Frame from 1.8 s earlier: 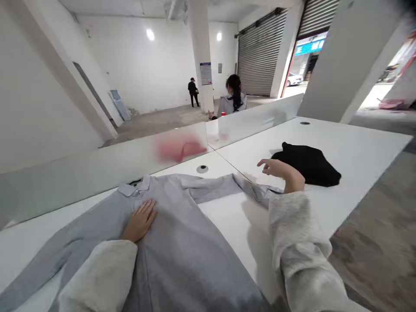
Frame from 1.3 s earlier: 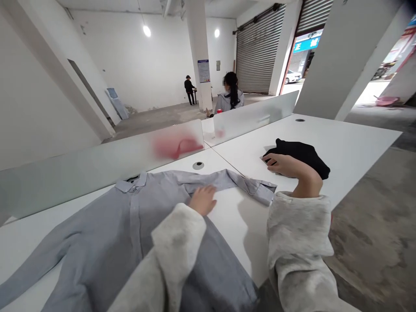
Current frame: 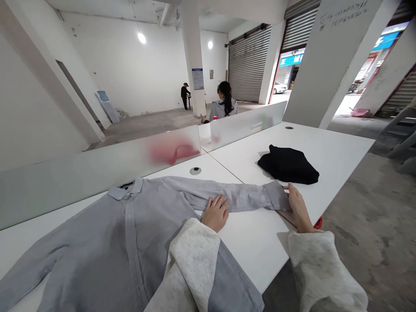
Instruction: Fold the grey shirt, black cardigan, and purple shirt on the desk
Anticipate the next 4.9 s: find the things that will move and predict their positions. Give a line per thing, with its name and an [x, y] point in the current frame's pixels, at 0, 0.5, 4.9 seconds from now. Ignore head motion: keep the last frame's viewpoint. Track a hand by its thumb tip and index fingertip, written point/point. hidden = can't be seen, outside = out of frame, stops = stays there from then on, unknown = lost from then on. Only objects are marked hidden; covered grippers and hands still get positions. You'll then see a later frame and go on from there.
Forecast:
grey button-up shirt: [135, 247] [131, 263] hidden
right hand: [287, 187]/[282, 188] [281, 188]/[283, 186] [143, 261]/[133, 246]

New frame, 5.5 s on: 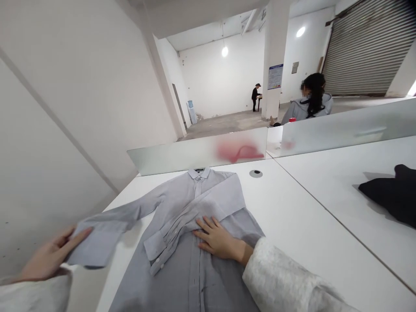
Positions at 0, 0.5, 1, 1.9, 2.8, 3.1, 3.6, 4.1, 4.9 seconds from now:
right hand: [198, 247]/[192, 231] [199, 241]/[192, 235] outside/[191, 278] [226, 189]/[229, 178] [241, 224]/[233, 230] [240, 216]/[238, 209] [202, 246]/[194, 239] [200, 262]/[192, 243] [201, 262]/[196, 233]

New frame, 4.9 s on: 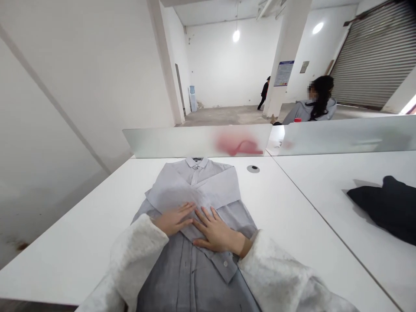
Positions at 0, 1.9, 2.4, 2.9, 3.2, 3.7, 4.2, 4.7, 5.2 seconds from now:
grey button-up shirt: [195, 227] [192, 241] [187, 249] [187, 254] [187, 275] [190, 301] [187, 231] [194, 204] [194, 199]
left hand: [190, 220]/[195, 206] outside/[119, 306] outside outside outside unknown
right hand: [194, 246]/[190, 219] outside outside outside/[279, 299] outside outside [295, 226]/[285, 230] [224, 180]/[227, 172] [206, 192]/[204, 180]

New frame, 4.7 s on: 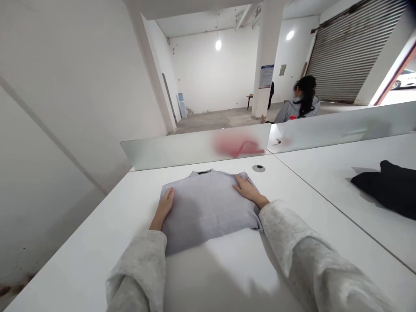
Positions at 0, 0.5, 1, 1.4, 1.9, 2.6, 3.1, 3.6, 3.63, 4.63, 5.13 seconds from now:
grey button-up shirt: [208, 211] [209, 205] [209, 205] [209, 205] [209, 205] [209, 205] [206, 204] [206, 206] [207, 206] [213, 210] [217, 212]
left hand: [174, 188]/[175, 188] [207, 210]/[205, 200] [207, 211]/[205, 199] [183, 202]/[181, 194] [183, 203]/[181, 195] [230, 230]/[231, 218] [227, 225]/[228, 217] [224, 223]/[227, 215] [224, 222]/[227, 215] [243, 239]/[246, 228] [240, 202]/[240, 193]
right hand: [234, 182]/[235, 174] [219, 196]/[214, 184] [228, 211]/[226, 200] [266, 195]/[265, 187] [267, 194]/[265, 187] [246, 234]/[234, 210] [269, 204]/[253, 196] [267, 197]/[264, 187] [267, 196]/[265, 186] unknown

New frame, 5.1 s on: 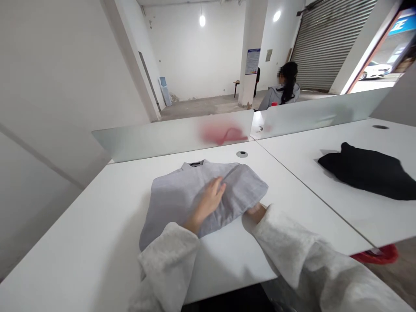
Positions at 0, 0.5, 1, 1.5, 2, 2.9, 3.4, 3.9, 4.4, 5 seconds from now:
grey button-up shirt: [202, 198] [182, 200] [170, 208] [175, 207] [172, 206] [191, 214] stops
left hand: [222, 186]/[223, 179] [163, 181]/[182, 178] [138, 230]/[143, 231] [147, 240]/[147, 247] [147, 235]/[146, 226] [174, 185]/[174, 180] [169, 179]/[168, 185] [172, 189]/[167, 192] [160, 182]/[160, 181] [195, 188]/[195, 179]

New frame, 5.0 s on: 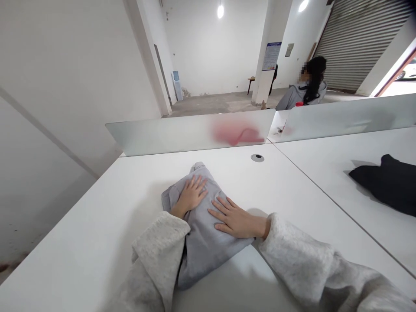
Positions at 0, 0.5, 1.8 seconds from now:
left hand: [206, 192]/[206, 181] [199, 187]/[198, 176] [212, 254]/[210, 232]
right hand: [216, 229]/[208, 211] [216, 229]/[209, 211] [212, 190]/[211, 179]

